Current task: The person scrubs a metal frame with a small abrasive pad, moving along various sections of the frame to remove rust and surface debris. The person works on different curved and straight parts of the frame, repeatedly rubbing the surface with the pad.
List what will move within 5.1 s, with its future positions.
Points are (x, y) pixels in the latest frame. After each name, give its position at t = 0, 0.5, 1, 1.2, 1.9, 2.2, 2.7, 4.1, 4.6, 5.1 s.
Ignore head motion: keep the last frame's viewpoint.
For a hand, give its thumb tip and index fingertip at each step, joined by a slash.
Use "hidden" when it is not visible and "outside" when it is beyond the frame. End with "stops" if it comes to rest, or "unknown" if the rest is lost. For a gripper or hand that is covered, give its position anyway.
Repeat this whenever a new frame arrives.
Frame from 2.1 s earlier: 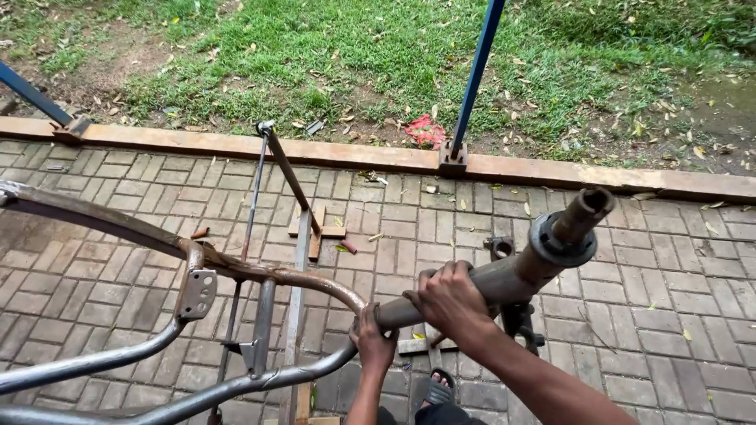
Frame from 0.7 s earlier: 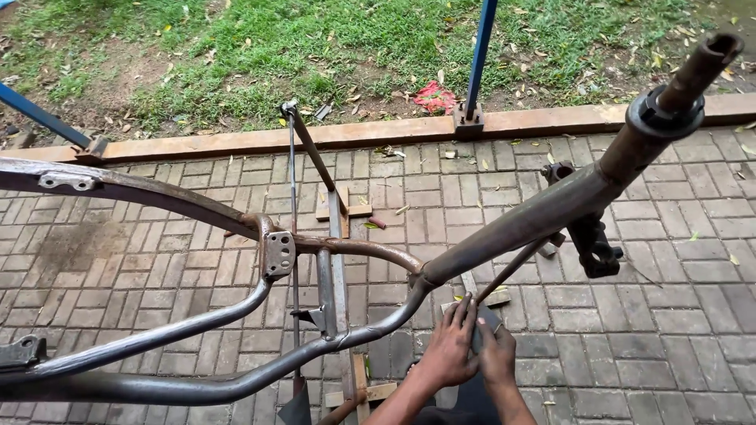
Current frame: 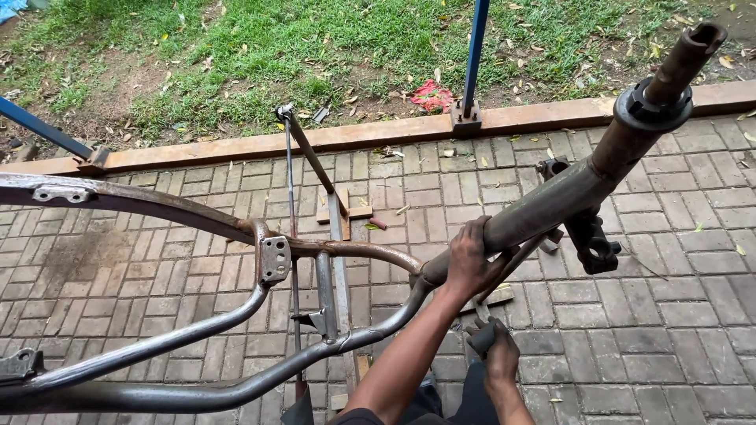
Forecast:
small grey abrasive pad: (481, 339) (484, 326) (485, 277) (467, 285) (481, 277) (482, 277) (468, 296) (489, 276) (475, 282) (482, 262)
left hand: (510, 251)/(488, 218) (484, 240)/(476, 229) (513, 226)/(512, 211) (504, 220)/(506, 212) (504, 214)/(510, 213) (508, 214)/(515, 213) (504, 212)/(513, 210) (512, 216)/(522, 211) (439, 288)/(428, 263) (480, 266)/(485, 263)
right hand: (498, 326)/(490, 318) (499, 315)/(487, 309) (483, 264)/(484, 267) (475, 265)/(471, 261) (511, 266)/(483, 241) (511, 263)/(485, 239) (454, 312)/(472, 302) (510, 266)/(501, 249) (489, 277)/(485, 280) (488, 266)/(500, 256)

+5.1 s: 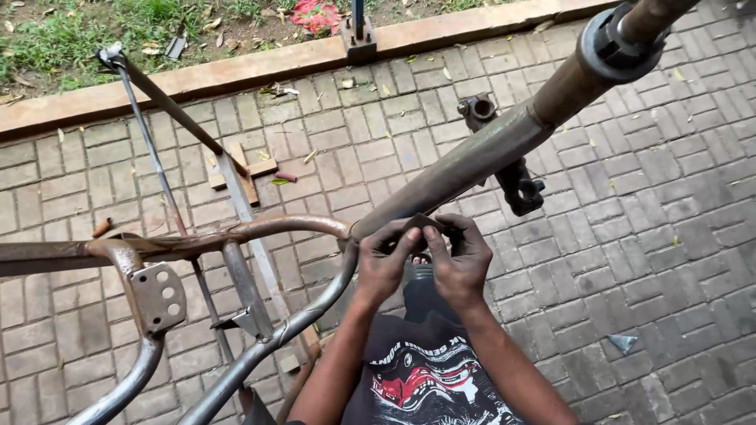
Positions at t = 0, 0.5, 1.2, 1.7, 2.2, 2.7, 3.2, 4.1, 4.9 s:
small grey abrasive pad: (421, 227) (484, 118) hidden hidden hidden (451, 159) hidden hidden (451, 148)
left hand: (420, 231)/(424, 227) (496, 152)/(486, 109) (398, 215)/(389, 196) (393, 214)/(380, 204) (461, 213)/(442, 149) (510, 213)/(454, 148) (528, 217)/(489, 132) (417, 236)/(369, 204) (513, 222)/(453, 143)
right hand: (428, 229)/(437, 217) (504, 97)/(563, 72) (514, 98)/(549, 93) (511, 98)/(545, 92) (510, 100)/(539, 92) (517, 107)/(547, 99) (513, 111)/(549, 100) (517, 117)/(558, 98) (514, 118)/(544, 104)

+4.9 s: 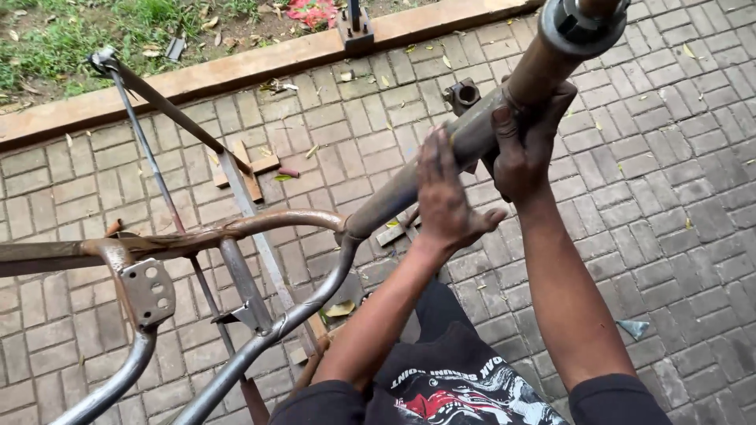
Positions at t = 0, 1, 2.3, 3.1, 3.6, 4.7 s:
small grey abrasive pad: (442, 139) hidden (427, 159) hidden hidden (384, 202)
left hand: (507, 213)/(444, 135) (431, 212)/(388, 180) (493, 222)/(430, 150) (386, 244)/(360, 212) (453, 205)/(414, 158) (381, 235)/(386, 196)

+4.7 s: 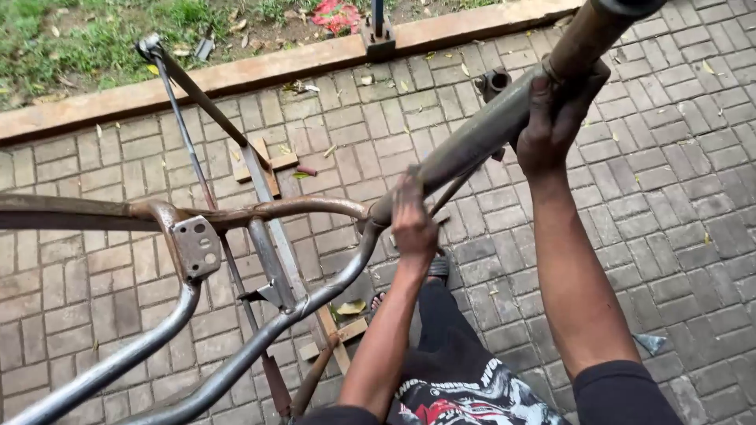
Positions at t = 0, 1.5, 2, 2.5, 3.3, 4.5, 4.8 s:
small grey abrasive pad: (412, 177) (351, 258) (340, 275) (361, 248) (335, 265) (347, 267) (348, 261)
left hand: (407, 211)/(416, 170) (295, 313)/(278, 264) (297, 312)/(286, 260) (300, 312)/(282, 258) (295, 309)/(284, 258) (302, 318)/(282, 260) (300, 315)/(279, 255)
right hand: (542, 79)/(568, 62) (354, 276)/(340, 270) (347, 283)/(328, 272) (363, 261)/(364, 264) (350, 298)/(322, 271) (350, 304)/(330, 269) (345, 301)/(327, 261)

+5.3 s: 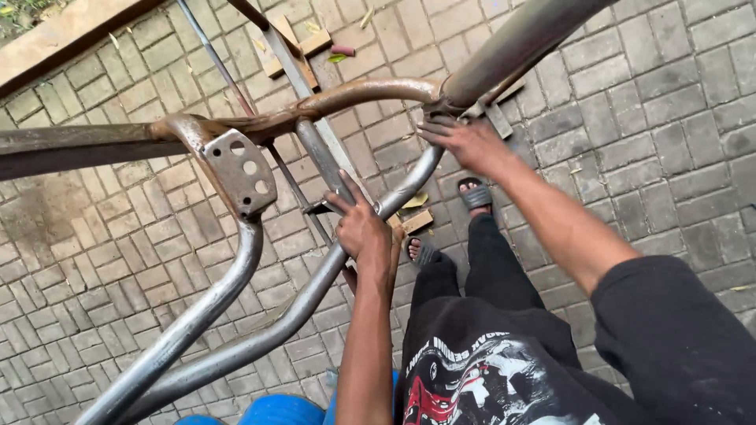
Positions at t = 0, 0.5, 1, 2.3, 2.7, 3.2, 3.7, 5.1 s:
small grey abrasive pad: (438, 125) (425, 163) (447, 113) (461, 111) (453, 110) (441, 114) (446, 118) (442, 109)
left hand: (375, 238)/(345, 171) (376, 235)/(344, 170) (370, 233)/(344, 174) (375, 226)/(346, 166) (401, 221)/(340, 174) (386, 229)/(344, 176) (363, 220)/(344, 177) (399, 222)/(348, 176)
right hand: (456, 144)/(422, 136) (437, 196)/(405, 169) (462, 136)/(427, 119) (480, 131)/(446, 116) (482, 134)/(435, 115) (469, 138)/(417, 119) (468, 152)/(420, 114) (460, 150)/(424, 110)

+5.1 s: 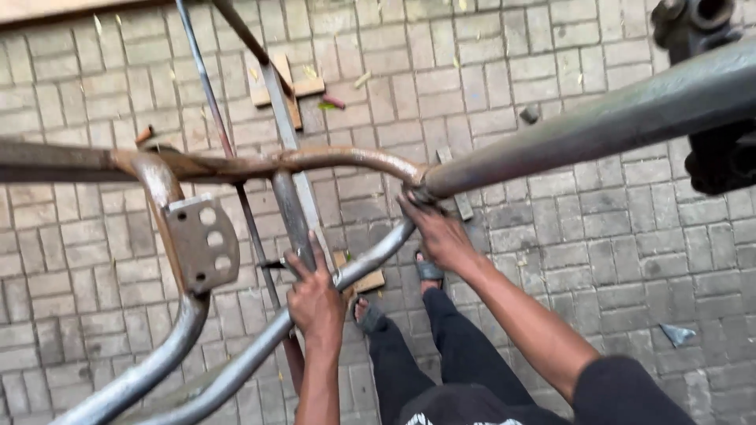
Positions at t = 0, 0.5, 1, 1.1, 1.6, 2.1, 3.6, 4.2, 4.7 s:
small grey abrasive pad: (418, 196) (418, 196) (392, 240) (411, 208) (384, 253) (406, 230) (388, 252) (382, 253) (381, 245)
left hand: (354, 297)/(313, 240) (324, 298)/(314, 235) (319, 298)/(317, 232) (319, 305)/(319, 233) (329, 310)/(322, 236) (323, 293)/(311, 243) (358, 273)/(351, 264) (352, 269)/(350, 263) (349, 268)/(349, 267)
right hand: (426, 237)/(401, 194) (431, 223)/(398, 194) (410, 270)/(375, 237) (431, 234)/(397, 206) (385, 292)/(357, 245) (421, 257)/(389, 232) (377, 262)/(390, 237) (368, 267)/(384, 241) (376, 248)/(377, 232)

